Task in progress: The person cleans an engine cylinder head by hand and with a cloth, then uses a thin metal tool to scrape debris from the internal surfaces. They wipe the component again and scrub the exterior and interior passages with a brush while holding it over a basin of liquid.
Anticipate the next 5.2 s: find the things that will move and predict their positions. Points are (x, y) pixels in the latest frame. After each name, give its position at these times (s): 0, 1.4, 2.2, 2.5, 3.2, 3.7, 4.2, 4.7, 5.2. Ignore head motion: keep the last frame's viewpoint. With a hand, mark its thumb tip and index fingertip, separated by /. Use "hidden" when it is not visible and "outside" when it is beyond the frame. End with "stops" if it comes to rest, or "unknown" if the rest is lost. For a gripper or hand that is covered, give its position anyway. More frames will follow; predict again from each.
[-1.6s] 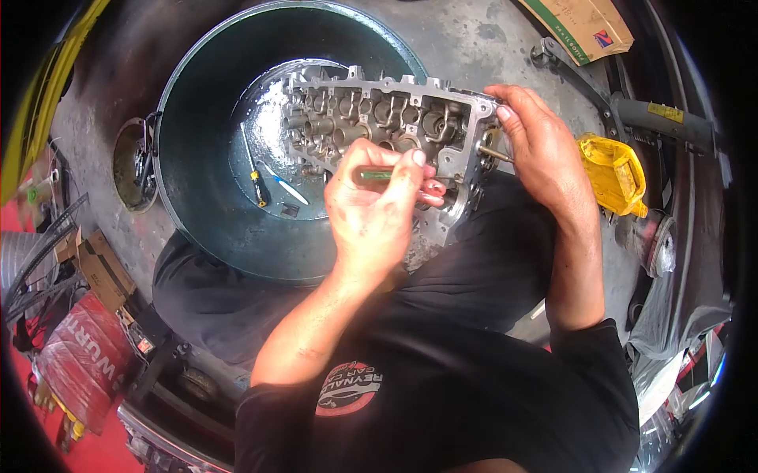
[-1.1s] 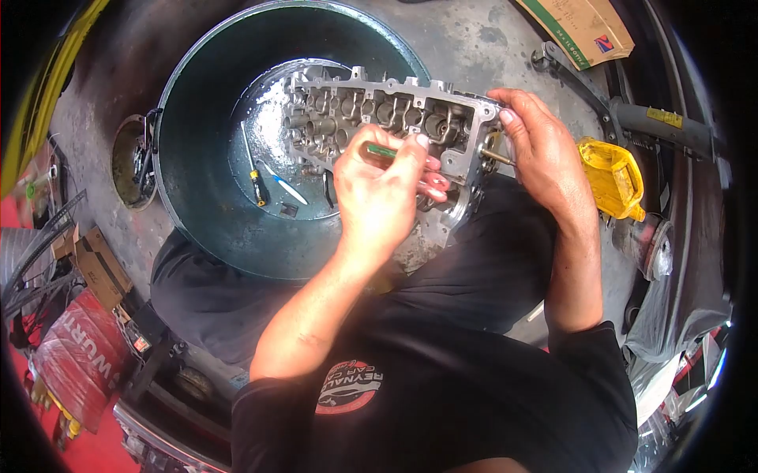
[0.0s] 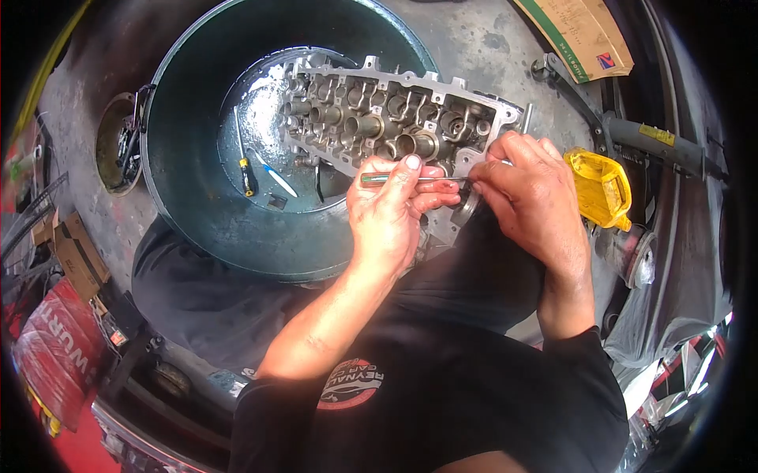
green-handled thin screwdriver: (394, 179) (455, 200) (426, 189) (441, 219) (449, 174) (437, 257) (424, 186) (450, 189) (430, 158)
white cloth: hidden (550, 167) hidden hidden (524, 197) stops
left hand: (412, 161)/(408, 167) (478, 189)/(474, 182) (458, 162)/(448, 177) (463, 195)/(458, 200) (476, 180)/(468, 171) (461, 228)/(471, 215) (465, 184)/(457, 181) (476, 183)/(473, 174) (459, 141)/(446, 161)
right hand: (490, 189)/(485, 175) (534, 157)/(537, 139) (523, 166)/(524, 167) (524, 166)/(523, 167) (519, 164)/(522, 168) (519, 165)/(523, 170) (521, 166)/(522, 172) (520, 164)/(521, 167) (520, 165)/(520, 165)

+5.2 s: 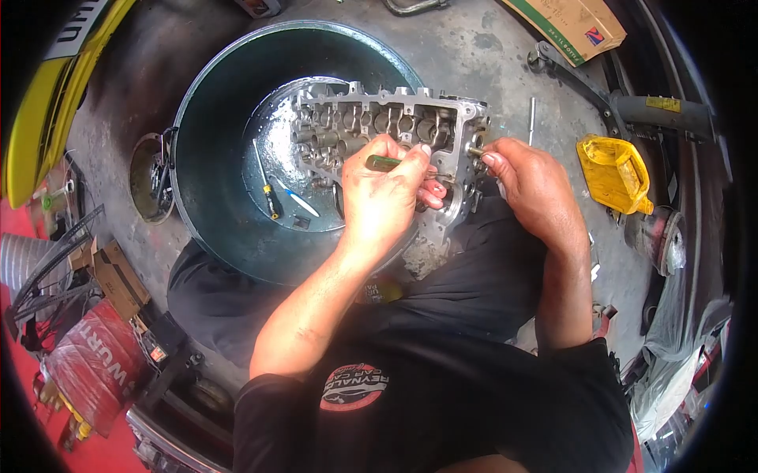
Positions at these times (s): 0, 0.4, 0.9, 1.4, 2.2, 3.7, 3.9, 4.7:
aluminium engine cylinder head: (388, 143) (383, 146) (369, 143) (369, 133) (377, 115) (402, 157) stops
green-handled thin screwdriver: (394, 166) (365, 188) hidden hidden hidden hidden hidden hidden
white cloth: (502, 189) hidden hidden hidden hidden (377, 219) (379, 224) (384, 234)
left hand: (419, 146)/(409, 166) (404, 171)/(401, 183) (333, 224)/(303, 208) (346, 225)/(327, 222) (380, 326)/(374, 315) (312, 214)/(304, 169) (262, 177)/(249, 144) (364, 279)/(374, 270)
right hand: (490, 157)/(495, 157) (495, 158)/(501, 162) (490, 158)/(508, 144) (489, 145)/(498, 129) (515, 118)/(521, 100) (378, 245)/(309, 243) (407, 229)/(341, 202) (356, 256)/(345, 254)

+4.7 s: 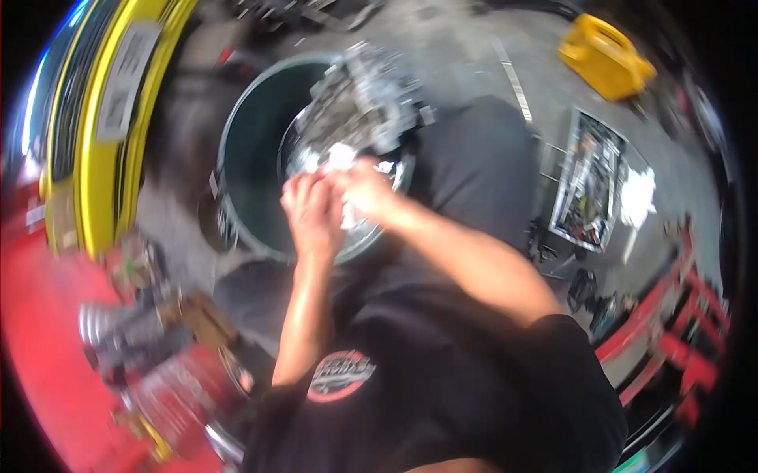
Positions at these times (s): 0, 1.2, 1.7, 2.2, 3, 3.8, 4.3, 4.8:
aluminium engine cylinder head: (353, 104) (357, 122) (357, 115) (362, 116) (362, 117) (353, 114) (353, 111) (356, 117)
white cloth: (341, 157) (361, 15) (376, 26) (372, 28) (371, 27) stops
left hand: (335, 194)/(333, 179) (369, 195)/(359, 197) (277, 211)/(275, 193) (343, 134)/(342, 109) (356, 136)/(352, 108) (328, 135)/(337, 106) (335, 127)/(347, 101) (333, 103)/(347, 104)
right hand: (324, 178)/(319, 182) (343, 9)/(344, 3) (351, 25)/(373, 26) (350, 33)/(374, 34) (350, 33)/(375, 33) (347, 33)/(370, 37) (347, 32)/(371, 32) (348, 34)/(372, 31)

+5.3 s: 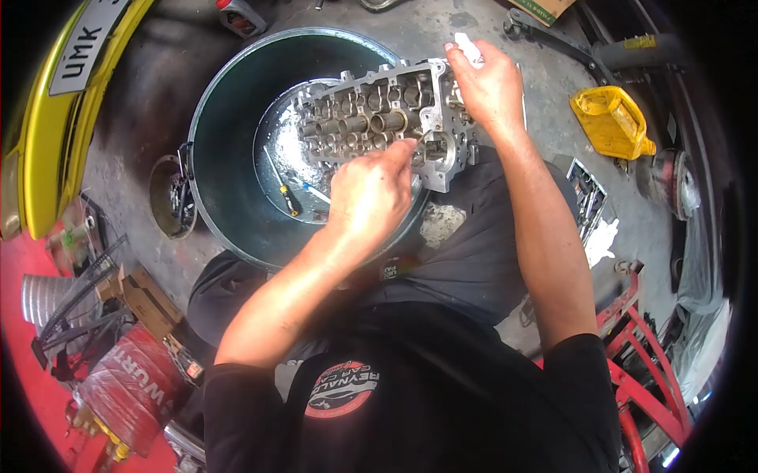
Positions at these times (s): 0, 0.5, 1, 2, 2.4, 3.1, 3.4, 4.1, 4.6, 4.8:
green-handled thin screwdriver: (423, 129) (428, 133) (398, 134) (390, 153) (387, 161) (385, 158) (385, 156) (402, 150) (412, 146) (399, 169)
left hand: (403, 164)/(409, 147) (418, 166)/(422, 148) (405, 139)/(397, 125) (381, 126)/(379, 138) (392, 165)/(384, 148) (421, 156)/(412, 140) (390, 153)/(385, 143) (411, 133)/(401, 128) (422, 133)/(424, 128) (395, 115)/(405, 120)

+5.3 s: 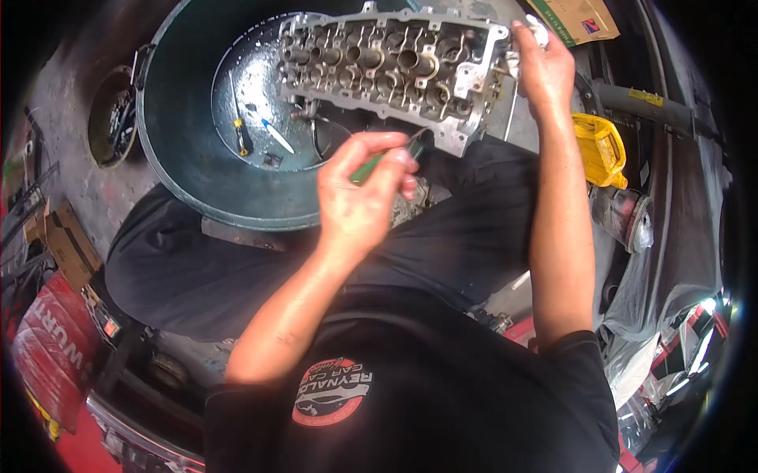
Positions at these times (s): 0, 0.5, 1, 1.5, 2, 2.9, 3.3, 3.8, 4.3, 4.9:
green-handled thin screwdriver: (385, 158) (426, 166) (442, 132) (418, 154) (420, 146) (422, 132) (428, 148) (435, 171) (430, 130) (308, 139)
left hand: (402, 153)/(402, 142) (440, 167)/(442, 155) (440, 125)/(440, 131) (439, 153)/(440, 153) (459, 134)/(459, 135) (446, 129)/(447, 136) (457, 159)/(462, 152) (452, 166)/(455, 158) (454, 138)/(457, 139) (324, 125)/(319, 114)

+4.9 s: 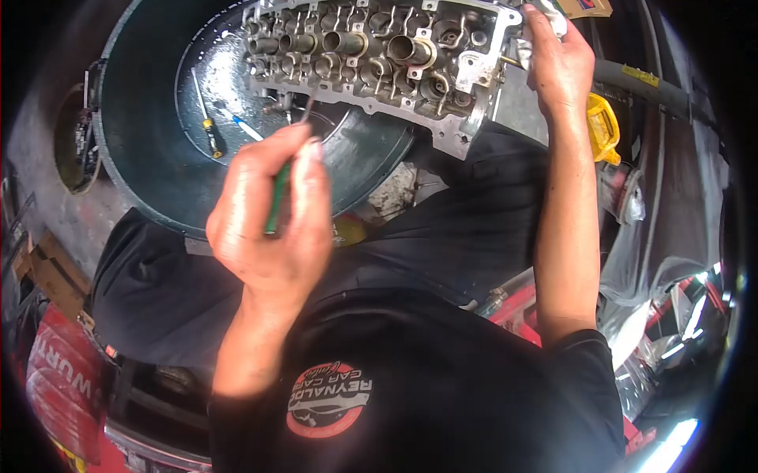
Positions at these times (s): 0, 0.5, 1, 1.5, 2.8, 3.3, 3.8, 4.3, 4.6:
aluminium engine cylinder head: (379, 53) (382, 56) (378, 55) (396, 53) (417, 56) (431, 60) (430, 61) (423, 58) (403, 54)
green-handled thin screwdriver: (288, 171) (358, 171) (420, 179) hidden (442, 147) (383, 226) (443, 167) (466, 164) (436, 143)
white cloth: (551, 21) (566, 27) (555, 25) (543, 30) (540, 24) (546, 32) (533, 19) (534, 15) (531, 12)
left hand: (306, 149)/(298, 138) (366, 177)/(361, 153) (431, 179)/(431, 155) (454, 178)/(465, 169) (425, 139)/(425, 143) (404, 202)/(401, 188) (457, 172)/(451, 159) (461, 179)/(465, 164) (421, 134)/(421, 139)
right hand: (531, 7)/(526, 14) (544, 19)/(546, 19) (534, 13)/(529, 17) (531, 11)/(530, 18) (531, 16)/(530, 20) (535, 23)/(526, 33) (530, 18)/(531, 20) (529, 17)/(531, 15) (520, 6)/(522, 9)

